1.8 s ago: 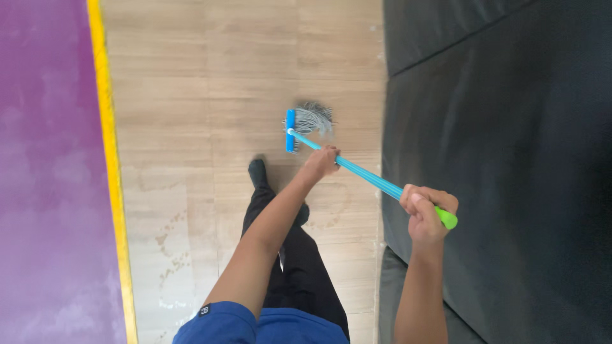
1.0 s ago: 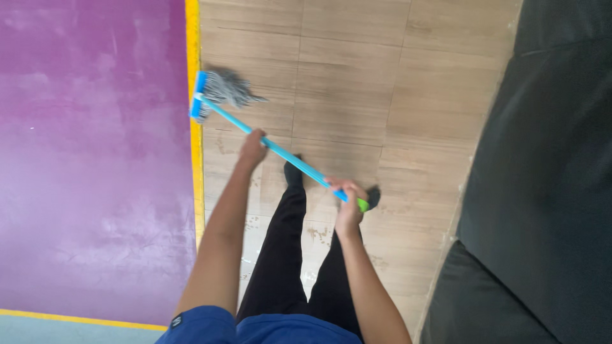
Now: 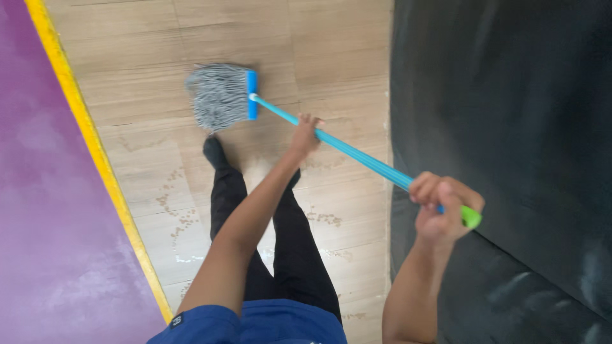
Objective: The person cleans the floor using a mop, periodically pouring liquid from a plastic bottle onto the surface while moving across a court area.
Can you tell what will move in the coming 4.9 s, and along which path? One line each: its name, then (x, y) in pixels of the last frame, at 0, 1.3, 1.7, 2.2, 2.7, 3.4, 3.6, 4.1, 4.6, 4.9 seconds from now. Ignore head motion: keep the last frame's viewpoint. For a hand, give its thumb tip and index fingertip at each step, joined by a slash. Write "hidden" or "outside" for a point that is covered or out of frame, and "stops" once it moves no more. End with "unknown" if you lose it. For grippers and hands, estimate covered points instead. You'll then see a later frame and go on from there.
blue-handled string mop: (321, 135) (190, 188) (110, 204) (215, 166) (266, 137) (46, 166) outside outside outside outside
left hand: (317, 136)/(321, 122) (203, 176)/(202, 171) (153, 200)/(119, 179) (238, 154)/(239, 141) (300, 135)/(303, 130) (99, 151)/(99, 139) (48, 157)/(70, 164) (16, 157)/(15, 162) (24, 199)/(18, 209) (40, 231)/(63, 245)
right hand: (445, 187)/(435, 208) (259, 214)/(262, 226) (156, 225)/(158, 233) (258, 211)/(261, 234) (210, 186)/(229, 209) (16, 189)/(43, 211) outside outside outside outside

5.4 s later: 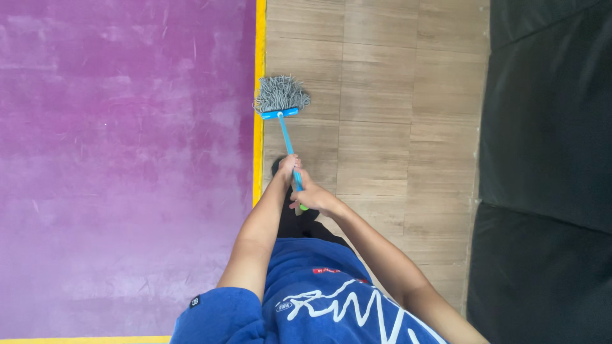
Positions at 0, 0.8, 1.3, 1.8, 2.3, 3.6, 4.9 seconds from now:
blue-handled string mop: (290, 153) (283, 55) outside outside (299, 66) (374, 167) (438, 187)
left hand: (299, 150)/(298, 154) (283, 57)/(287, 65) (307, 2)/outside (310, 17)/(307, 11) (302, 88)/(302, 82) (367, 176)/(357, 162) (420, 191)/(423, 184)
right hand: (291, 196)/(292, 173) (277, 87)/(276, 72) outside (298, 14)/(304, 6) (288, 90)/(295, 90) (432, 164)/(428, 172) (497, 199)/(500, 214)

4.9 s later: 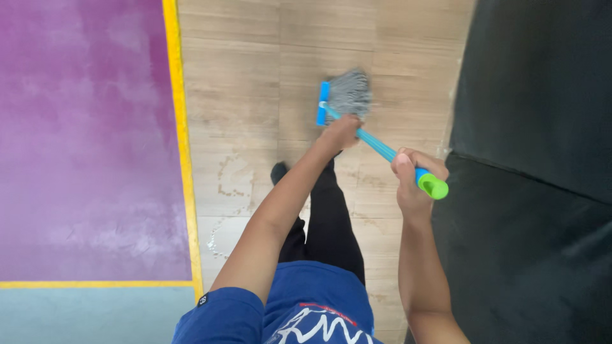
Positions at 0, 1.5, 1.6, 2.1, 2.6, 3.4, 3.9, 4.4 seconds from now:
blue-handled string mop: (361, 134) (504, 138) (508, 140) (496, 148) (460, 138) (545, 22) (566, 22) (537, 82)
left hand: (357, 139)/(362, 130) (477, 137)/(471, 136) (486, 139)/(478, 138) (458, 149)/(461, 144) (427, 120)/(429, 129) (493, 36)/(490, 48) (508, 49)/(520, 30) (485, 104)/(496, 94)
right hand: (401, 154)/(407, 178) (585, 171)/(585, 180) (554, 175)/(561, 185) (592, 180)/(591, 189) (525, 181)/(541, 177) outside outside outside

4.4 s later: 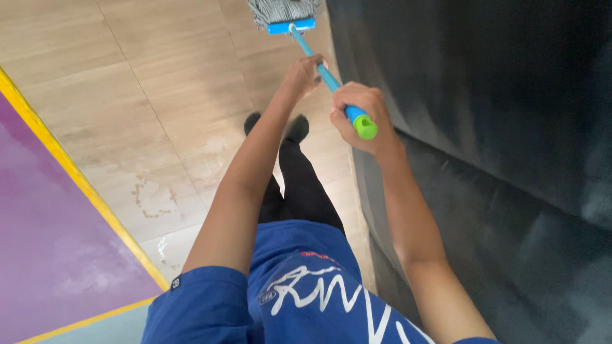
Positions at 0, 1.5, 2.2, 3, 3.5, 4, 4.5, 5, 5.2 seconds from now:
blue-handled string mop: (320, 68) (283, 223) (198, 253) (371, 201) (336, 211) (225, 234) (290, 217) (361, 208) (362, 217)
left hand: (319, 80)/(324, 68) (284, 209)/(283, 203) (196, 236)/(191, 231) (371, 178)/(374, 178) (329, 193)/(330, 185) (231, 219)/(218, 212) (283, 193)/(281, 189) (368, 177)/(361, 175) (366, 191)/(364, 190)
right hand: (335, 110)/(341, 110) (337, 269)/(331, 275) (242, 267)/(240, 272) (391, 276)/(393, 280) (407, 261)/(408, 265) (260, 240)/(258, 240) (329, 242)/(332, 249) (360, 268)/(371, 272) (377, 275)/(378, 274)

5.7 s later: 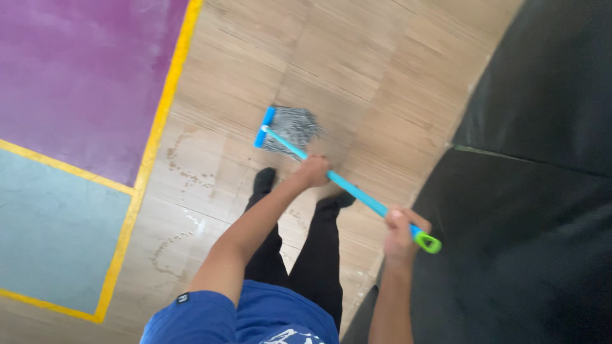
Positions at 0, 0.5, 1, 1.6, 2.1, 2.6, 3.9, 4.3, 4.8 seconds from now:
blue-handled string mop: (329, 174) (199, 148) (335, 200) (369, 246) (258, 213) (71, 224) (119, 126) (172, 25) outside
left hand: (325, 179)/(324, 176) (212, 154)/(207, 138) (338, 203)/(342, 188) (374, 240)/(370, 235) (265, 202)/(269, 198) (119, 189)/(128, 193) (168, 129)/(166, 125) (204, 51)/(206, 49) (216, 7)/outside
right hand: (397, 214)/(391, 219) (248, 189)/(245, 192) (389, 271)/(381, 277) (386, 326)/(385, 341) (289, 289)/(290, 305) outside (46, 203)/(52, 199) (122, 89)/(117, 81) outside

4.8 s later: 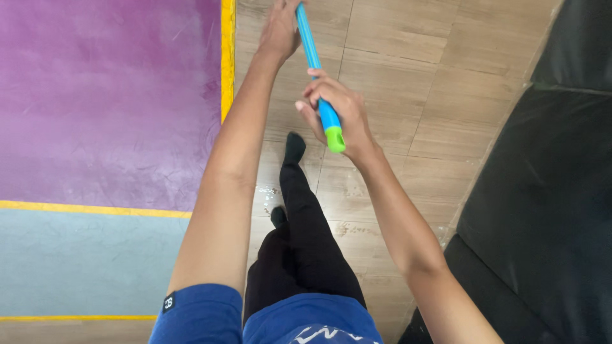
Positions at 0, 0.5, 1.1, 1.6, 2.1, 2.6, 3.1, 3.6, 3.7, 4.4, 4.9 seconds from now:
blue-handled string mop: (302, 19) (291, 167) (284, 271) (326, 265) (408, 284) (371, 292) (306, 279) (357, 280) (381, 277) (469, 317) (384, 293)
left hand: (296, 31)/outside (297, 136)/(297, 130) (285, 247)/(283, 243) (321, 236)/(316, 233) (395, 247)/(400, 245) (363, 264)/(363, 259) (295, 253)/(295, 244) (340, 252)/(333, 245) (361, 248)/(356, 239) (446, 282)/(448, 280) (365, 267)/(366, 261)
right hand: (301, 102)/(318, 105) (302, 264)/(315, 271) (321, 306)/(322, 317) (404, 312)/(400, 315) outside outside (363, 332)/(362, 340) (421, 332)/(419, 334) (448, 338)/(448, 341) outside outside

